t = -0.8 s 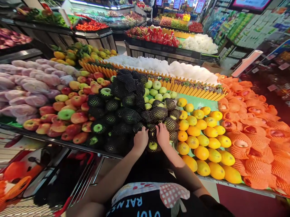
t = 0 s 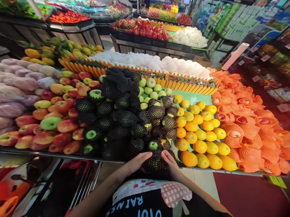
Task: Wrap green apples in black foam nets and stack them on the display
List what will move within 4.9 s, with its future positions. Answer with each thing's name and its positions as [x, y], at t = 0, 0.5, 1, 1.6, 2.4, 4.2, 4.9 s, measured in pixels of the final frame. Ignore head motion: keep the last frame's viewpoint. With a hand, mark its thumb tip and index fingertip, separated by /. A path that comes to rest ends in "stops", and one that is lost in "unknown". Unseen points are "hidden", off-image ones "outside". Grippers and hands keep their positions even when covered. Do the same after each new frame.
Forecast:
green apple: [156, 162] [145, 165] [130, 156] [145, 152] [151, 137] [148, 128] [148, 128]
black foam net: [156, 163] [143, 166] [126, 157] [142, 153] [150, 140] [147, 130] [147, 130]
black foam net: hidden hidden hidden hidden hidden [127, 105] [104, 131]
left hand: [153, 152]/[154, 159] [137, 150]/[146, 154] [126, 148]/[133, 148] [136, 160]/[136, 156] [134, 133]/[138, 136] [130, 108]/[132, 103] [107, 129]/[104, 130]
right hand: [162, 153]/[163, 157] [155, 150]/[155, 153] [134, 159]/[131, 154] [151, 155]/[151, 151] [149, 135]/[154, 135] unknown

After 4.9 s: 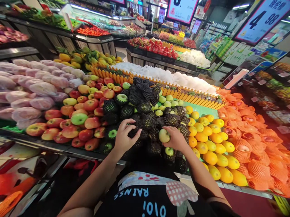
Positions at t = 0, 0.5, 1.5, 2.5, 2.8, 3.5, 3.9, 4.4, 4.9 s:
green apple: [164, 136] [164, 144] [164, 144] [169, 150] [168, 151] [162, 146] [163, 152] [171, 145] [172, 144]
black foam net: [137, 131] [153, 155] [163, 154] [169, 150] [167, 148] [165, 144] [162, 146] [169, 145] [170, 145]
left hand: [140, 129]/[137, 130] [153, 141]/[151, 144] [160, 143]/[157, 147] [167, 138]/[163, 143] [164, 141]/[162, 138] [163, 151]/[162, 139] [162, 159]/[163, 143] [160, 150]/[159, 144] [165, 149]/[159, 148]
right hand: [163, 144]/[161, 129] [164, 151]/[163, 138] [172, 150]/[169, 150] [175, 142]/[173, 146] [172, 145]/[168, 145] [176, 140]/[173, 142] [176, 147]/[171, 136] [169, 147]/[170, 141] [170, 147]/[172, 142]

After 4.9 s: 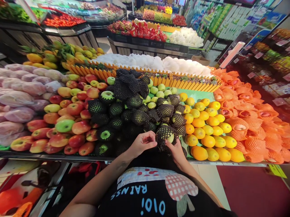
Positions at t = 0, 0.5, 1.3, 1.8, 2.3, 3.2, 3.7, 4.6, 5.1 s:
green apple: [167, 137] [164, 140] [166, 140] [164, 140] [156, 137] [159, 123] [162, 119] hidden hidden
black foam net: [164, 137] [160, 139] [163, 139] [162, 138] [153, 138] [159, 123] [162, 119] hidden hidden
green apple: hidden hidden hidden hidden hidden hidden [167, 90] [169, 80] [193, 132]
black foam net: hidden hidden hidden hidden hidden hidden hidden [133, 84] [126, 91]
left hand: [158, 143]/[153, 143] [152, 140]/[149, 139] [151, 144]/[150, 141] [152, 141]/[151, 135] [157, 147]/[157, 126] [166, 130]/[163, 117] [173, 128]/[162, 111] [143, 99]/[140, 91] [137, 100]/[135, 93]
right hand: [164, 140]/[168, 134] [161, 142]/[167, 131] [166, 140]/[168, 131] [165, 140]/[165, 135] [164, 137]/[158, 136] [167, 124]/[165, 122] [166, 88]/[168, 87] [172, 77]/[170, 81] [197, 129]/[191, 128]

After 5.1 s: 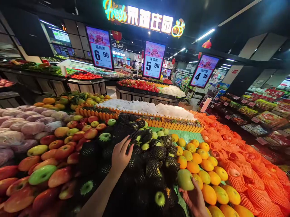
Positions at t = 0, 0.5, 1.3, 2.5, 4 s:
green apple: [185, 180] [184, 182] [163, 184] [173, 189] [182, 188]
black foam net: [125, 137] [108, 174] [90, 201] [160, 206] outside
left hand: [132, 145]/[132, 139] [104, 175]/[101, 173] [73, 202]/[64, 205] [153, 182]/[151, 182] [186, 208]/[185, 197]
right hand: [189, 176]/[184, 175] [187, 172]/[178, 176] [158, 192]/[163, 174] [174, 201]/[172, 174] unknown

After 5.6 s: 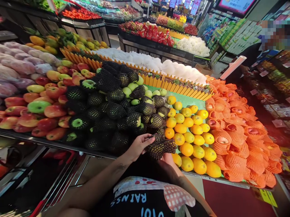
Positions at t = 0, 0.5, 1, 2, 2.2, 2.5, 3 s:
green apple: [157, 149] [158, 144] [158, 146] [153, 157] [151, 162] [146, 157] [119, 146]
black foam net: [161, 148] [159, 148] [160, 149] [153, 157] [151, 161] [146, 156] [118, 146]
left hand: [156, 139]/[155, 140] [150, 137]/[157, 141] [156, 151]/[156, 137] [142, 150]/[152, 149] unknown

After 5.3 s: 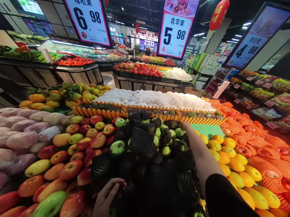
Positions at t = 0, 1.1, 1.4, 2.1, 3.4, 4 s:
green apple: hidden [221, 211] [213, 205] [222, 214] outside outside
black foam net: [141, 142] [145, 164] [148, 192] outside outside outside
left hand: [120, 183]/[123, 183] [140, 186]/[140, 184] [141, 208]/[141, 209] outside outside outside
right hand: [179, 125]/[180, 123] [215, 215]/[227, 209] [209, 211]/[217, 198] outside/[219, 205] outside outside

